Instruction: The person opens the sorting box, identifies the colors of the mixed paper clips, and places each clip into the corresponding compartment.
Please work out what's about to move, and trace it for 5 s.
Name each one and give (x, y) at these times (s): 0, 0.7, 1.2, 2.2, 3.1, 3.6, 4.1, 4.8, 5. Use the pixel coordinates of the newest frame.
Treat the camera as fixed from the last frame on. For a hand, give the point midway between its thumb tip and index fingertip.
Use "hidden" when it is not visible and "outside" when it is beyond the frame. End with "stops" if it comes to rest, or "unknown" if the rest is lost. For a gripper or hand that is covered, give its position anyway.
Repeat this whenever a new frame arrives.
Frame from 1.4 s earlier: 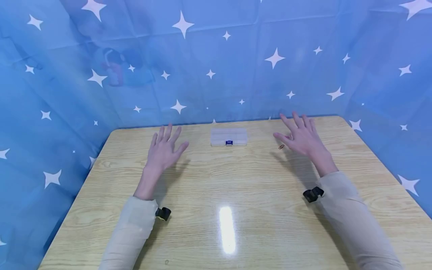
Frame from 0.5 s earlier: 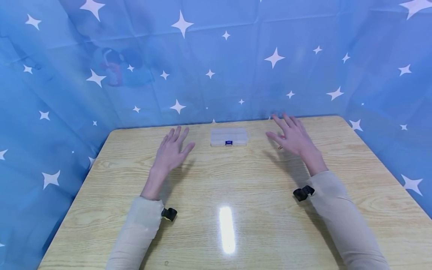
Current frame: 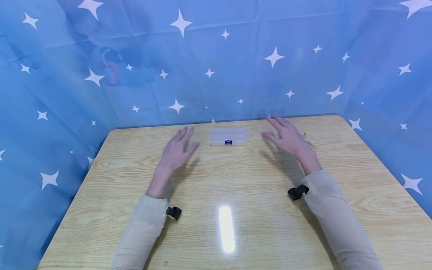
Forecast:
left hand: (201, 135) (208, 135) (210, 134) (217, 134) stops
right hand: (269, 124) (262, 126) (254, 129) (240, 137) (237, 141) stops

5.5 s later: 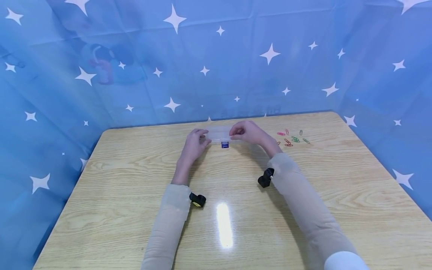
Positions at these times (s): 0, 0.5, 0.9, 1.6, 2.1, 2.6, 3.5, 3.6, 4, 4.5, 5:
right hand: (236, 137) (240, 133) (242, 133) (241, 129) (241, 122) (243, 118) (245, 122) stops

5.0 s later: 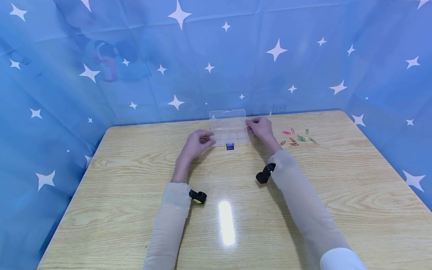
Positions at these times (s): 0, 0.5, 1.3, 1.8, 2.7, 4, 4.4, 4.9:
right hand: (252, 123) (256, 121) (262, 120) (270, 122) (285, 129) (290, 144) (291, 143) (289, 138)

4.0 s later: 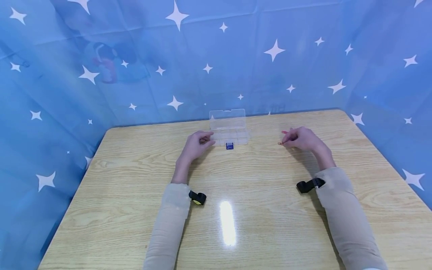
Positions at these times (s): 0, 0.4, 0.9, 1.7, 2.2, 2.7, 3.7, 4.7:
red paper clip: (281, 143) (282, 142) (279, 136) (262, 130) (251, 127) (245, 132) (242, 141) (242, 141)
right hand: (289, 144) (290, 143) (288, 138) (270, 131) (260, 129) (254, 133) (251, 135) (266, 135)

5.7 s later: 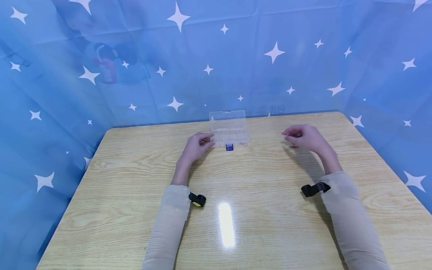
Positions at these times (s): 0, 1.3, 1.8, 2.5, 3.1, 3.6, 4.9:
red paper clip: (294, 147) (294, 146) (294, 144) (287, 136) (276, 133) (264, 131) (243, 135)
right hand: (290, 136) (302, 148) (303, 145) (296, 138) (285, 134) (273, 133) (253, 137)

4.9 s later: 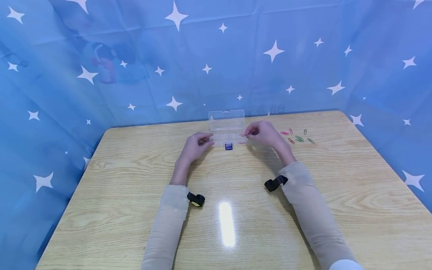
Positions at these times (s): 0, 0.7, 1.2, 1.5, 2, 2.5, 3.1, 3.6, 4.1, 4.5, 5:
right hand: (252, 136) (251, 137) (255, 136) (260, 136) (267, 136) (275, 136) (287, 135) (292, 137) (297, 140) stops

